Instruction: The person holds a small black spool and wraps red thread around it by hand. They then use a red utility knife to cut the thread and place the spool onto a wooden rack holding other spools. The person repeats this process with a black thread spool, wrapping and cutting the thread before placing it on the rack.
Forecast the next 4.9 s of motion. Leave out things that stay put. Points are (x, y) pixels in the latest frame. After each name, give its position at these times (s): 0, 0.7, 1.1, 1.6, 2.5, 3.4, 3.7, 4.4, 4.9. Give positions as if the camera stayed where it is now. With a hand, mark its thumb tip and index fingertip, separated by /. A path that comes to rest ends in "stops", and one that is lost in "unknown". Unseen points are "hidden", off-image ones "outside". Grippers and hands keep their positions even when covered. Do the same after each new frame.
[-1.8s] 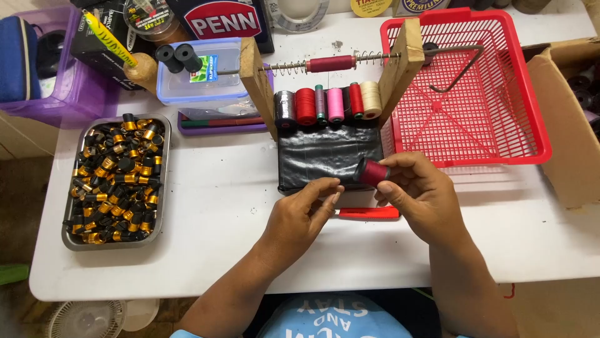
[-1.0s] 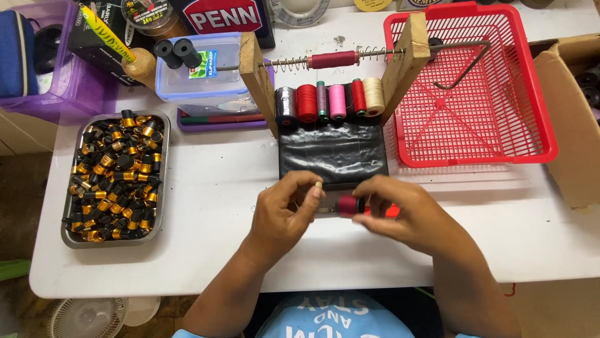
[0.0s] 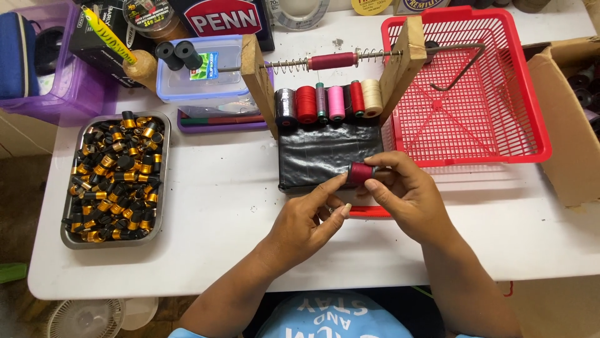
small black spool with dark red thread: (360, 173) (365, 180) stops
left hand: (345, 210)/(346, 176) (350, 220)/(356, 184) (350, 224)/(358, 187) (351, 227)/(358, 185) (347, 221)/(355, 181) (349, 225)/(354, 183) (352, 228)/(357, 185) (348, 222)/(354, 182) (347, 225)/(354, 185)
right hand: (365, 185)/(362, 162) (361, 194)/(358, 164) (361, 193)/(359, 173) (363, 191)/(360, 172) (357, 196)/(355, 172) (362, 192)/(359, 173) (366, 187)/(360, 176) (361, 197)/(359, 169) (354, 198)/(357, 172)

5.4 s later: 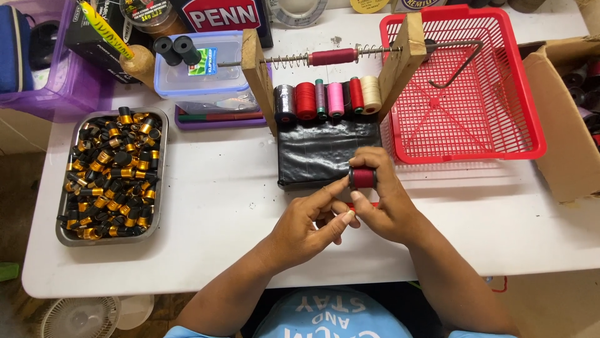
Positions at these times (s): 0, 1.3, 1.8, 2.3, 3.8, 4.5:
small black spool with dark red thread: (363, 177) (365, 177) (360, 169) (392, 151) (384, 152) (377, 190)
left hand: (350, 218)/(354, 178) (351, 219)/(356, 176) (348, 212)/(351, 170) (343, 199)/(351, 179) (333, 194)/(336, 189) (334, 190)/(338, 169)
right hand: (355, 191)/(354, 161) (363, 186)/(359, 165) (373, 182)/(362, 136) (399, 160)/(398, 139) (388, 166)/(397, 143) (393, 198)/(383, 174)

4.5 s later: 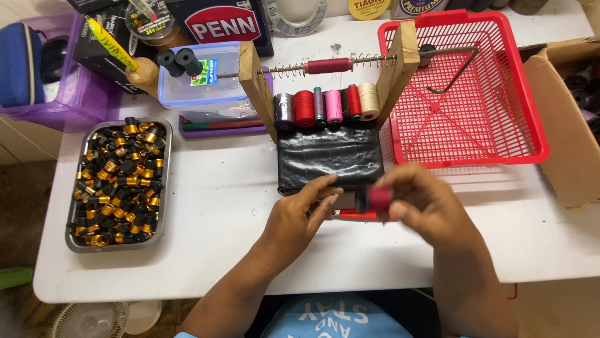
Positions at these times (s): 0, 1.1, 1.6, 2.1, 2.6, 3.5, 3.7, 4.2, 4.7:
small black spool with dark red thread: (374, 199) (371, 166) (372, 173) (358, 240) (361, 174) (368, 169) (368, 171) (357, 227) (357, 180)
left hand: (332, 199)/(336, 177) (326, 201)/(335, 199) (333, 200)/(339, 194) (315, 189)/(322, 175) (328, 206)/(331, 207) (337, 204)/(341, 192) (337, 203)/(340, 188) (324, 200)/(327, 173) (322, 205)/(326, 205)
right hand: (390, 207)/(380, 183) (374, 180)/(381, 160) (379, 190)/(385, 164) (370, 246)/(357, 227) (368, 189)/(370, 166) (373, 186)/(377, 161) (373, 186)/(377, 162) (372, 239)/(361, 214) (360, 199)/(364, 176)

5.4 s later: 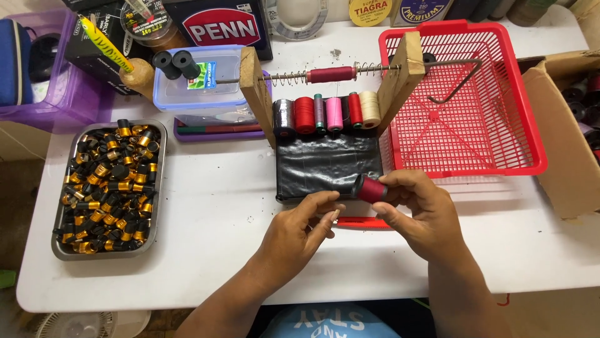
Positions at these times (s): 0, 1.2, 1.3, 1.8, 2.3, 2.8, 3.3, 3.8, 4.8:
small black spool with dark red thread: (370, 189) (362, 186) (364, 185) (365, 191) (350, 248) (358, 196) (353, 191) (348, 195) (337, 214)
left hand: (334, 219)/(338, 195) (328, 217)/(330, 214) (330, 217)/(332, 216) (334, 213)/(339, 206) (329, 203)/(331, 192) (329, 213)/(331, 219) (329, 225)/(351, 206) (326, 233)/(341, 225) (320, 232)/(334, 205)
right hand: (375, 210)/(384, 183) (364, 206)/(370, 183) (366, 204)/(374, 181) (372, 208)/(377, 182) (361, 257)/(350, 235) (356, 213)/(364, 190) (354, 205)/(355, 177) (349, 211)/(350, 185) (341, 225)/(345, 199)

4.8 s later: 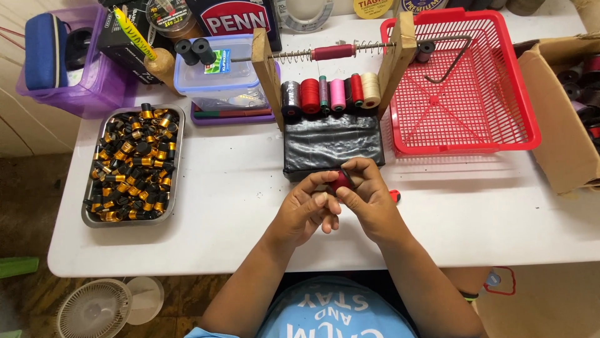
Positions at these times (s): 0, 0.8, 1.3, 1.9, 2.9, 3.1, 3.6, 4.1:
small black spool with dark red thread: (338, 181) (342, 177) (346, 177) (336, 191) (342, 201) (337, 199) (330, 200) (335, 214)
left hand: (322, 197)/(336, 174) (331, 202)/(327, 184) (337, 222)/(340, 215) (309, 217)/(332, 185) (320, 213)/(327, 199) (311, 212)/(311, 186) (324, 210)/(323, 188) (327, 218)/(331, 199)
right hand: (342, 191)/(346, 169) (342, 185)/(345, 166) (347, 192)/(348, 168) (344, 203)/(339, 178) (353, 215)/(349, 190) (347, 213)/(345, 188) (355, 180)/(337, 153) (314, 128)/(348, 147)

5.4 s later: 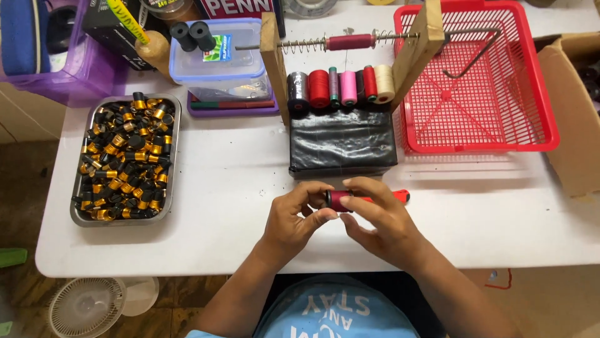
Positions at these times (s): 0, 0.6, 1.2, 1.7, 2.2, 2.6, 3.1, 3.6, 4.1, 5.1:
small black spool with dark red thread: (339, 200) (338, 196) (351, 233) (352, 237) (350, 217) (349, 206) (347, 172) (341, 171) (350, 163) (359, 158)
red utility knife: (369, 198) (369, 198) (369, 198) (369, 198) (369, 198) (369, 198) (369, 198) (369, 198) (410, 200) (404, 146)
left hand: (337, 212)/(332, 190) (335, 207)/(331, 186) (346, 249)/(343, 222) (348, 252)/(344, 226) (346, 232)/(341, 206) (344, 218)/(343, 196) (345, 185)/(340, 165) (338, 174)/(336, 165) (349, 180)/(345, 154) (357, 177)/(342, 132)
right hand: (344, 216)/(339, 197) (341, 212)/(334, 192) (367, 250)/(361, 219) (388, 93)/(378, 58) (378, 49)/(360, 12) (378, 64)/(359, 20) (359, 38)/outside (376, 196)/(393, 191) (409, 216)/(411, 207) (410, 159)/(407, 143)

